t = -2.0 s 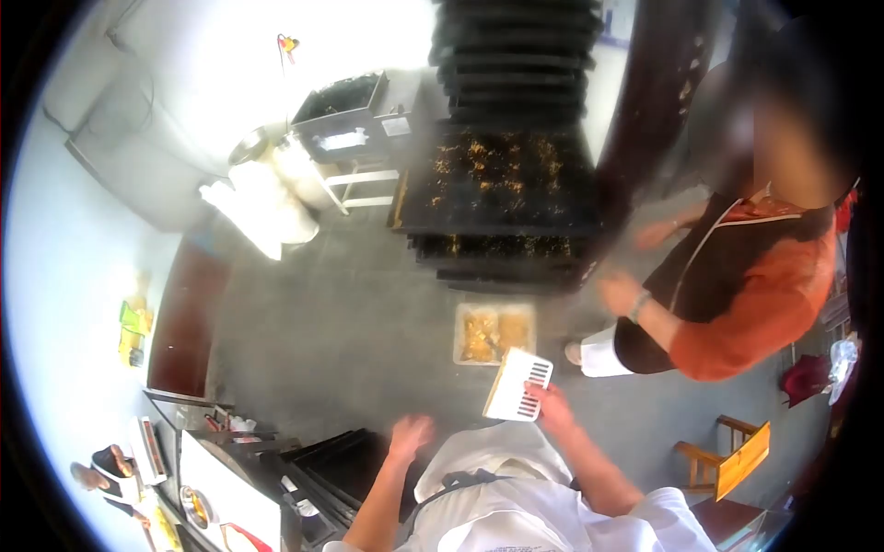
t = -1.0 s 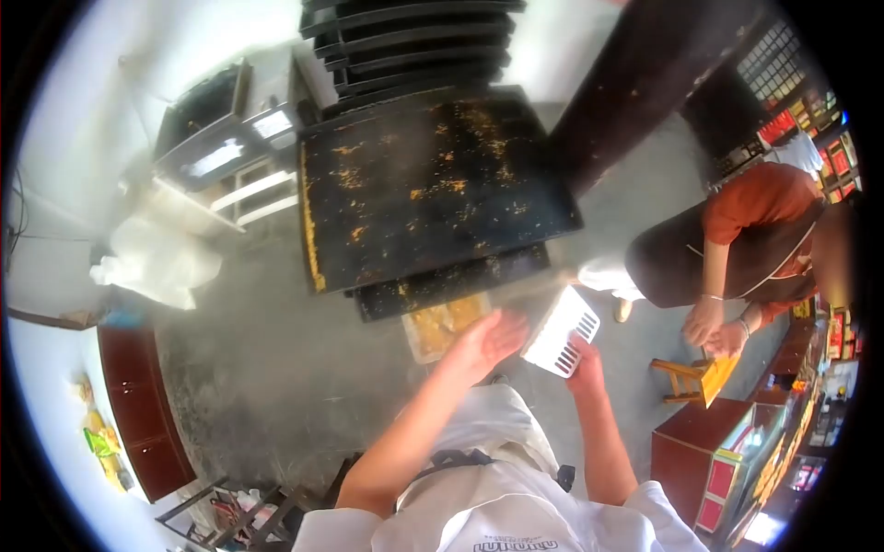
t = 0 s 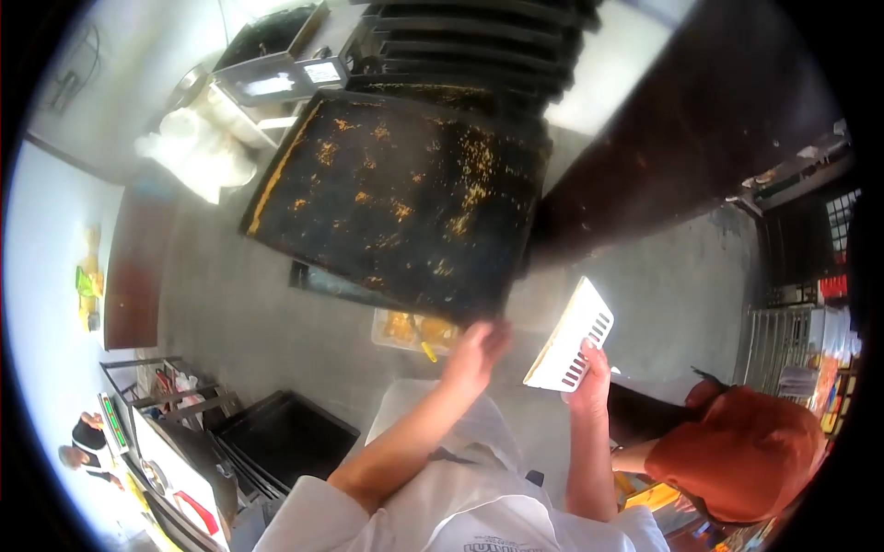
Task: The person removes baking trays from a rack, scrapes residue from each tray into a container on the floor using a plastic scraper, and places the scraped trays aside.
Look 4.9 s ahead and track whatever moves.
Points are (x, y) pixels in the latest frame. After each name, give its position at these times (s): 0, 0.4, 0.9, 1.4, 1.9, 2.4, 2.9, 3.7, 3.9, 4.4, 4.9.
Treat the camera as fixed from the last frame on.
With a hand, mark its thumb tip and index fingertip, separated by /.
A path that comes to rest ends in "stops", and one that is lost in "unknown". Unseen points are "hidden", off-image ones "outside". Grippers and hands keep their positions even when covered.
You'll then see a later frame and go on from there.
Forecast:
white slotted plastic scraper: (569, 337) (490, 202) (473, 179) (461, 183) (401, 232) (349, 439) (423, 414) (367, 386) (356, 435) (371, 363) (417, 373)
black baking tray with orange crumbs: (401, 197) (353, 221) (362, 225) (355, 219) (324, 300) (286, 443) (355, 424) (374, 407) (371, 399) (381, 402) (390, 401)
left hand: (487, 326)/(493, 319) (371, 373)/(377, 353) (375, 359)/(382, 351) (406, 311)/(401, 304) (326, 409)/(326, 408) (300, 541)/(295, 534) (334, 464)/(336, 462) (379, 445)/(378, 440) (377, 442)/(376, 438) (387, 455)/(380, 448) (385, 452)/(381, 443)
right hand: (588, 345)/(579, 329) (502, 203)/(501, 196) (481, 172)/(477, 169) (468, 173)/(462, 169) (405, 222)/(404, 215) (350, 431)/(350, 431) (428, 411)/(428, 409) (365, 385)/(366, 383) (369, 439)/(365, 433) (381, 367)/(380, 365) (411, 372)/(411, 369)

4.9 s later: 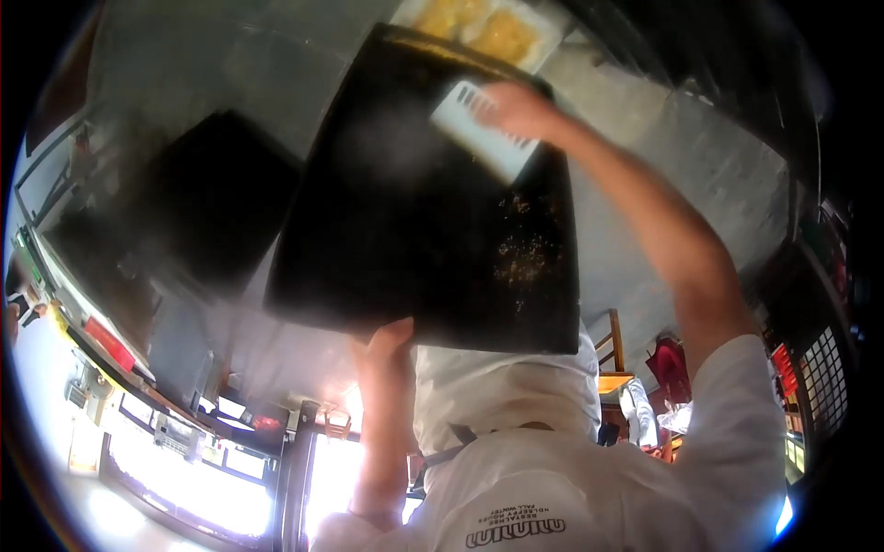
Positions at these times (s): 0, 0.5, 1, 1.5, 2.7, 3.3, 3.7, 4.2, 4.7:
white slotted plastic scraper: (486, 130) (526, 209) (505, 256) (502, 257) (469, 136) (452, 171) (434, 147) (443, 90) (469, 89)
black baking tray with orange crumbs: (431, 186) (446, 184) (441, 173) (417, 180) (413, 165) (409, 163) (423, 185) (417, 196) (418, 199)
left hand: (398, 324)/(383, 286) (397, 316)/(387, 279) (393, 304)/(385, 277) (374, 307)/(371, 282) (378, 316)/(374, 288) (377, 338)/(371, 317) (393, 352)/(384, 323) (398, 360)/(379, 324) (380, 371)/(375, 335)
right hand: (476, 123)/(474, 117) (528, 205)/(527, 199) (530, 285)/(527, 273) (515, 254)/(519, 250) (493, 152)/(486, 145) (481, 182)/(484, 185) (463, 154)/(461, 152) (458, 101)/(462, 102) (483, 98)/(483, 98)

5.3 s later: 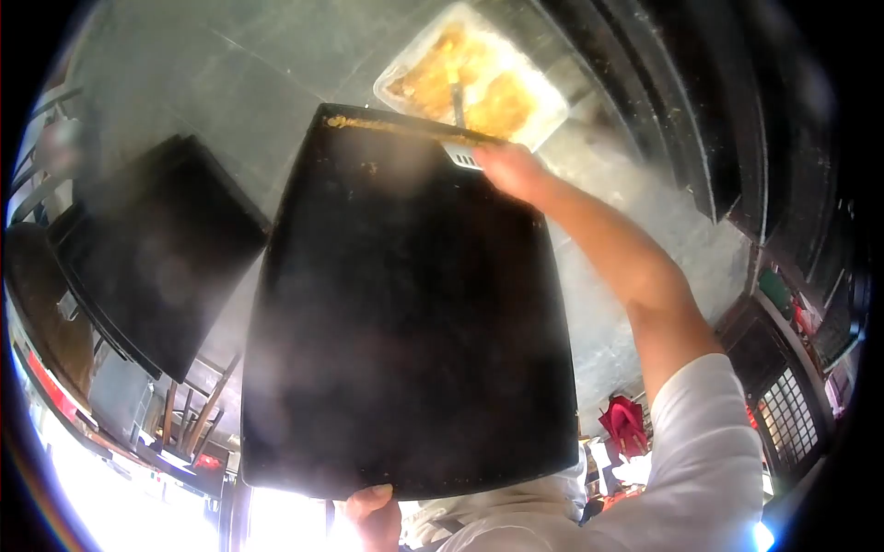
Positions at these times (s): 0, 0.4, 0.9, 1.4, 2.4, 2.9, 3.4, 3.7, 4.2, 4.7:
white slotted plastic scraper: (471, 156) (457, 130) (440, 191) (462, 125) (417, 122) (444, 113) (435, 120) (411, 150) (434, 95) (451, 154)
black baking tray with orange crumbs: (410, 297) (404, 266) (418, 271) (434, 266) (453, 269) (450, 271) (452, 270) (460, 269) (459, 272) (449, 289)
left hand: (376, 489)/(360, 452) (377, 459)/(363, 427) (386, 464)/(362, 431) (426, 459)/(402, 426) (446, 447)/(435, 433) (442, 457)/(421, 418) (442, 457)/(419, 411) (445, 447)/(430, 413) (444, 446)/(436, 427) (419, 460)/(414, 439)
right hand: (488, 163)/(483, 158) (475, 138)/(471, 134) (462, 204)/(459, 200) (478, 140)/(476, 134) (431, 137)/(428, 132) (461, 131)/(459, 126) (450, 140)/(448, 133) (427, 156)/(429, 155) (450, 118)/(450, 107) (467, 166)/(466, 160)

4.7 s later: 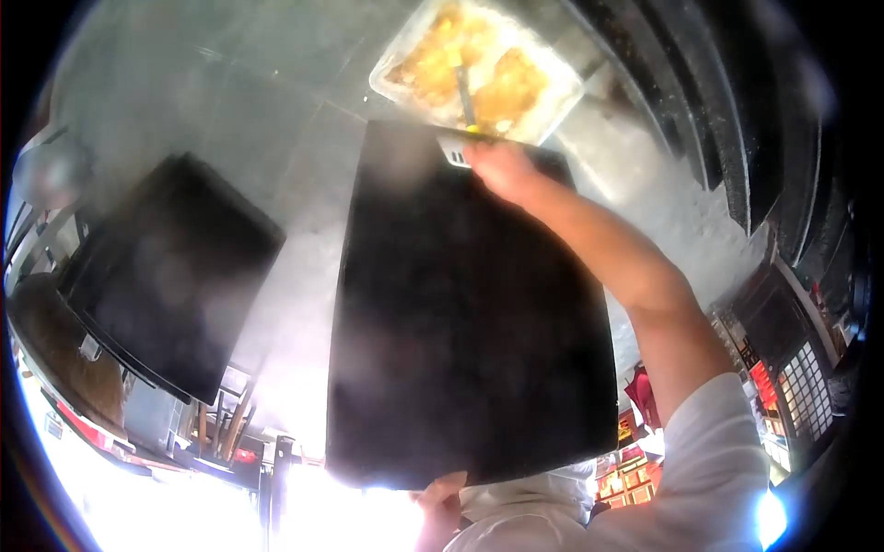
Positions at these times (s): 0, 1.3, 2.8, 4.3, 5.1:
white slotted plastic scraper: (461, 150) (490, 163) (609, 504) (262, 533) outside
black baking tray with orange crumbs: (470, 304) (469, 308) (286, 409) (149, 305) (168, 294)
left hand: (448, 477)/(443, 456) (443, 479)/(439, 452) (277, 548)/(285, 535) (124, 356)/(121, 357) outside/(254, 499)
right hand: (480, 162)/(478, 156) (510, 168)/(507, 165) (616, 519)/(623, 492) outside/(279, 531) outside

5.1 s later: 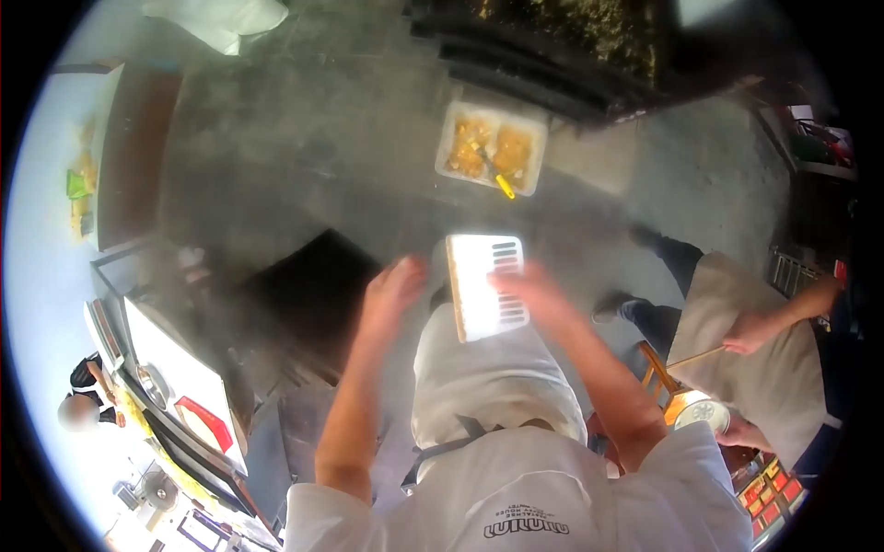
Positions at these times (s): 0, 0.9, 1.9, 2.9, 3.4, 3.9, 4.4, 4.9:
white slotted plastic scraper: (488, 286) (576, 261) (636, 70) (702, 59) (696, 54) (699, 68) (702, 64) (718, 63)
black baking tray with pale seeds: (587, 21) (587, 21) (587, 21) (587, 21) (587, 21) (587, 21) outside outside
left hand: (405, 260)/(416, 262) (533, 212)/(539, 221) (586, 175)/(590, 192) (541, 145)/(541, 150) (544, 160)/(526, 160) (584, 47)/(578, 47) (579, 34)/(573, 30) (613, 30)/(586, 19)
right hand: (492, 281)/(488, 277) (577, 245)/(574, 238) (644, 59)/(638, 58) (711, 61)/(705, 53) (705, 55)/(698, 49) (707, 63)/(702, 61) (712, 63)/(706, 56) (724, 62)/(720, 57)

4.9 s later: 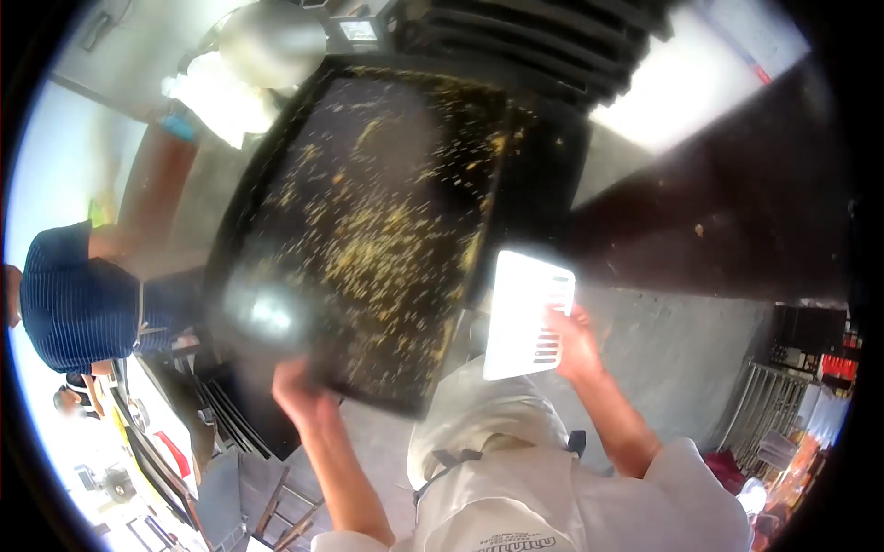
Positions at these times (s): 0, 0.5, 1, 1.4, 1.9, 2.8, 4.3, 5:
white slotted plastic scraper: (529, 315) (457, 373) (374, 424) (347, 435) (324, 427) (356, 347) (400, 420) (403, 407)
black baking tray with pale seeds: (366, 235) (272, 385) (324, 423) (360, 406) (357, 406) (365, 412) (368, 398) (369, 400)
left hand: (299, 363)/(299, 339) (259, 502)/(253, 471) (322, 469)/(321, 470) (353, 462)/(352, 452) (363, 460)/(362, 451) (373, 459)/(373, 453) (364, 439)/(362, 432) (366, 448)/(366, 438)
right hand: (543, 311)/(542, 301) (463, 367)/(458, 355) (378, 419)/(375, 408) (349, 431)/(346, 420) (326, 422)/(326, 413) (362, 353)/(368, 351) (410, 428)/(405, 416) (420, 419)/(411, 410)

